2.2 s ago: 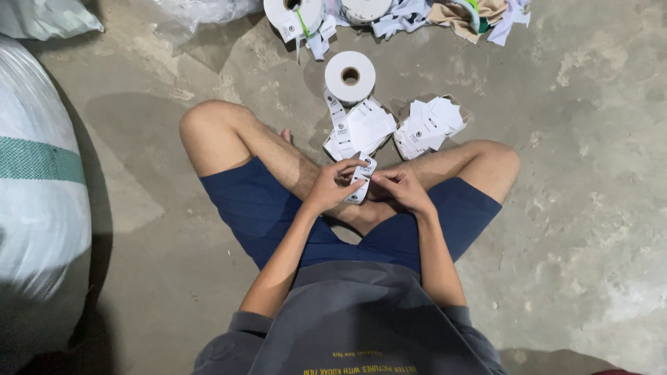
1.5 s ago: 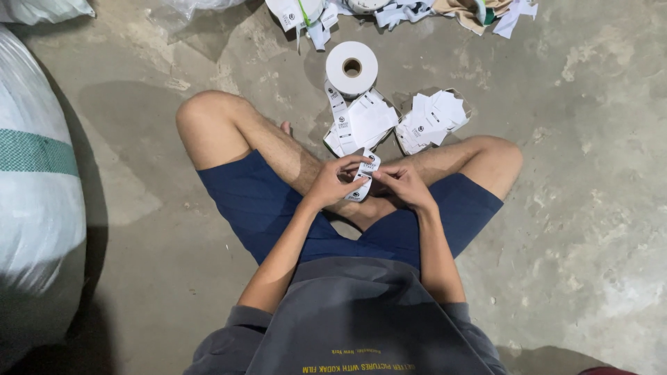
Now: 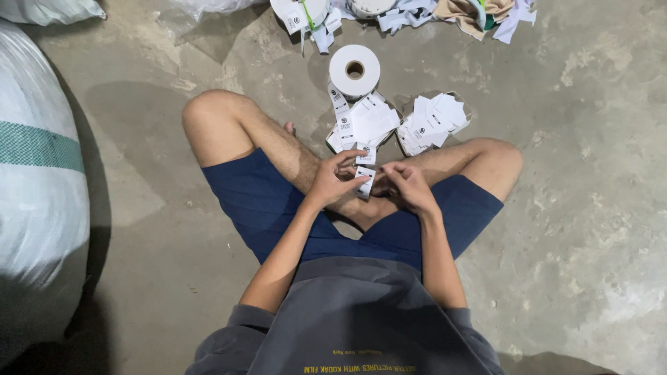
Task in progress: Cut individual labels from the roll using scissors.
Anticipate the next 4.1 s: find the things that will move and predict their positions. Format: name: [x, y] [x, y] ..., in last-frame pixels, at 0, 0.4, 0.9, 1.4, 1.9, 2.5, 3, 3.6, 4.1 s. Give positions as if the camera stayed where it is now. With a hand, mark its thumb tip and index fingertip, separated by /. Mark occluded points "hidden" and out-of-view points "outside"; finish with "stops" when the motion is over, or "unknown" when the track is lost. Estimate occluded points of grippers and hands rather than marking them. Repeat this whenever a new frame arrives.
white label roll: [354, 71] [354, 71] [354, 71] [354, 71] [354, 71] [356, 35] [353, 57] stops
red thread scissors: [380, 173] [408, 163] [461, 116] [391, 172] [393, 151] [390, 168] [408, 158] [422, 162] [421, 164]
printed label strip: [365, 154] [347, 144] [297, 108] [360, 164] [364, 156] [365, 179] [375, 167] [381, 172] [374, 182]
cut white label: [364, 182] [376, 168] [447, 106] hidden hidden hidden hidden hidden hidden
left hand: [366, 182]/[363, 153] [357, 162]/[352, 142] [266, 147]/[263, 139] [370, 212]/[350, 161] [348, 101]/[347, 94] [378, 23]/[353, 22] [364, 150]/[359, 149] [378, 181]/[381, 186] [375, 183]/[375, 179]
right hand: [379, 166]/[373, 168] [390, 158]/[391, 164] [445, 110]/[446, 111] [388, 138]/[382, 152] [363, 162]/[390, 167] [361, 180]/[387, 179] [382, 155]/[404, 168] [397, 152]/[415, 168] [386, 162]/[411, 174]

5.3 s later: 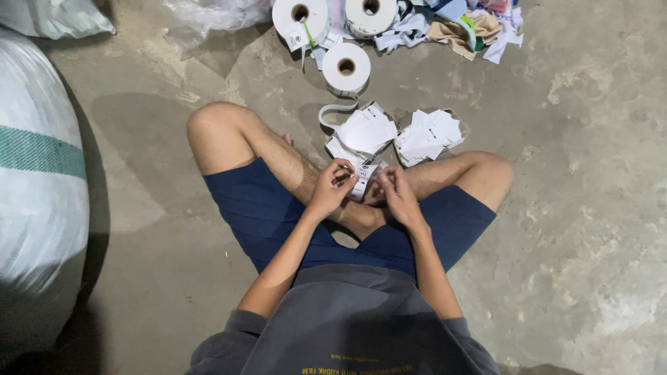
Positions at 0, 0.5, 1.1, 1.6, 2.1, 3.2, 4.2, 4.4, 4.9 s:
red thread scissors: [387, 178] [381, 189] [378, 185] [376, 187] [377, 187] [377, 189] [376, 188] [385, 185] [410, 177]
printed label strip: [361, 179] [356, 183] [363, 181] [365, 185] [366, 187] [368, 187] [369, 188] [372, 171] [357, 160]
cut white label: hidden hidden hidden hidden hidden hidden hidden [363, 196] [378, 178]
left hand: [356, 178]/[351, 170] [363, 178]/[358, 160] [370, 187]/[367, 162] [372, 194]/[371, 166] [372, 195]/[372, 168] [375, 197]/[375, 170] [374, 198]/[376, 170] [373, 195]/[372, 163] [352, 177]/[347, 154]
right hand: [377, 177]/[377, 176] [382, 183]/[379, 200] [380, 185]/[380, 180] [375, 188]/[376, 185] [373, 187]/[373, 184] [375, 190]/[375, 188] [371, 189]/[377, 193] [380, 186]/[379, 187] [394, 175]/[394, 176]

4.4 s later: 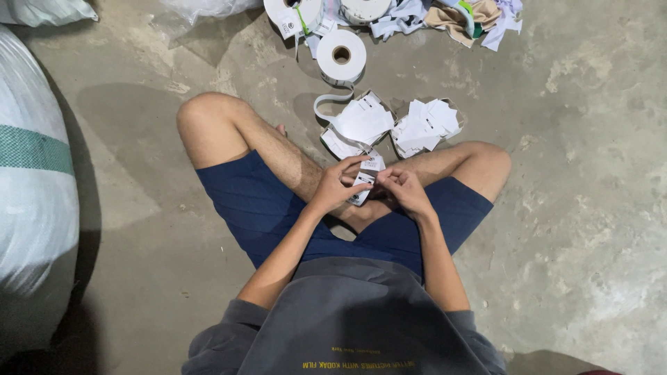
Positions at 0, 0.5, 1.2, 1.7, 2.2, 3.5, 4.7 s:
red thread scissors: [384, 176] [410, 168] [425, 130] [411, 172] [393, 178] [378, 180] [376, 181]
printed label strip: [371, 162] [355, 151] [326, 177] [374, 178] [355, 182] [364, 184] [364, 186]
cut white label: [362, 187] [377, 169] [420, 114] hidden hidden hidden hidden
left hand: [373, 186]/[371, 154] [350, 168]/[346, 145] [326, 194]/[322, 183] [356, 184]/[351, 161] [354, 174]/[350, 154] [370, 192]/[373, 166] [369, 195]/[372, 170]
right hand: [379, 178]/[378, 178] [393, 166]/[393, 167] [418, 127]/[423, 130] [378, 178]/[403, 191] [398, 169]/[387, 190] [374, 178]/[375, 177] [372, 180]/[373, 179]

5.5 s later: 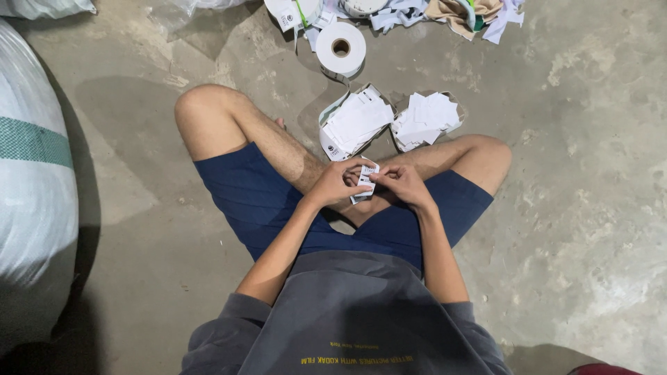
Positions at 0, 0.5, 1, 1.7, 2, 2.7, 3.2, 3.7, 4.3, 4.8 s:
red thread scissors: [373, 175] [375, 173] [394, 167] [398, 117] [376, 135] [394, 180] [395, 165] [382, 165] stops
printed label strip: [366, 179] [369, 172] [364, 155] [305, 153] [325, 165] [357, 160] [367, 166] [356, 160] [355, 159] [362, 167]
cut white label: hidden hidden [363, 184] [391, 99] hidden hidden hidden hidden hidden hidden
left hand: [371, 190]/[375, 165] [371, 190]/[375, 164] [370, 186]/[366, 150] [301, 171]/[297, 162] [333, 211]/[331, 205] [368, 181]/[366, 172] [370, 162]/[368, 160] [352, 150]/[352, 146] [362, 164]/[358, 148] [367, 173]/[366, 152]
right hand: [370, 174]/[374, 175] [366, 173]/[372, 177] [370, 174]/[372, 171] [382, 115]/[382, 114] [364, 136]/[365, 154] [362, 196]/[391, 201] [369, 164]/[390, 175] [360, 171]/[376, 180] [382, 163]/[376, 167] [381, 165]/[379, 166]

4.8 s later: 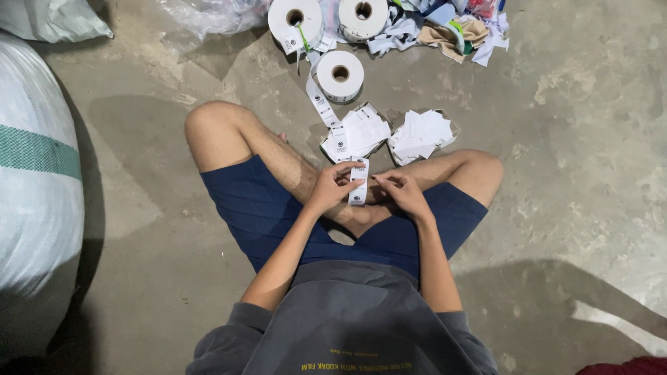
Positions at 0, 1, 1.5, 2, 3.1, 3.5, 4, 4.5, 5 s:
red thread scissors: [377, 181] [372, 185] [373, 185] [371, 185] [369, 185] [379, 178] [410, 165] [434, 140] [410, 168]
printed label strip: [359, 179] [361, 185] [361, 186] [362, 186] [362, 186] [359, 166] [332, 152] [341, 169] [372, 180]
cut white label: hidden hidden hidden hidden hidden [358, 194] [383, 165] [426, 130] hidden
left hand: [363, 184]/[362, 165] [365, 193]/[369, 174] [368, 192]/[371, 172] [368, 194]/[371, 173] [368, 198]/[372, 176] [362, 190]/[361, 166] [331, 163]/[332, 158] [353, 220]/[357, 206] [397, 249]/[395, 234]
right hand: [377, 177]/[374, 178] [367, 183]/[367, 180] [368, 184]/[367, 180] [367, 185]/[367, 184] [362, 186]/[367, 188] [372, 171]/[371, 176] [392, 164]/[393, 171] [419, 134]/[420, 131] [384, 175]/[407, 182]

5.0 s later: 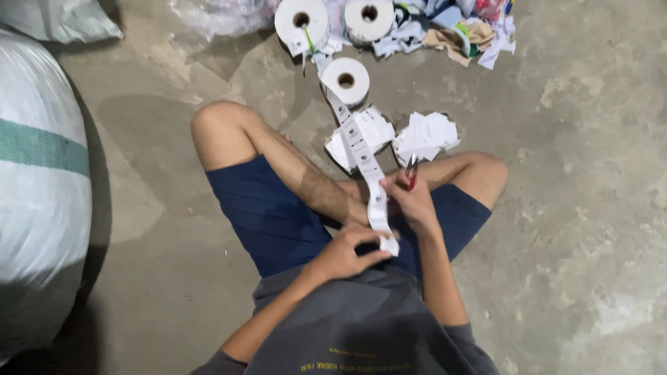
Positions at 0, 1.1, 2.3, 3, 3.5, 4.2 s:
red thread scissors: [412, 173] [413, 156] [398, 175] [399, 178] [383, 195] [377, 191]
left hand: [397, 255]/[396, 240] [367, 189]/[370, 180] [365, 180]/[359, 178] [365, 187]/[367, 173] [369, 193]/[371, 170] [370, 200]/[376, 177]
right hand: [385, 180]/[409, 188] [385, 156]/[404, 167] [367, 183]/[393, 187] [369, 190]/[393, 187] [380, 189]/[382, 205] [371, 191]/[367, 188]

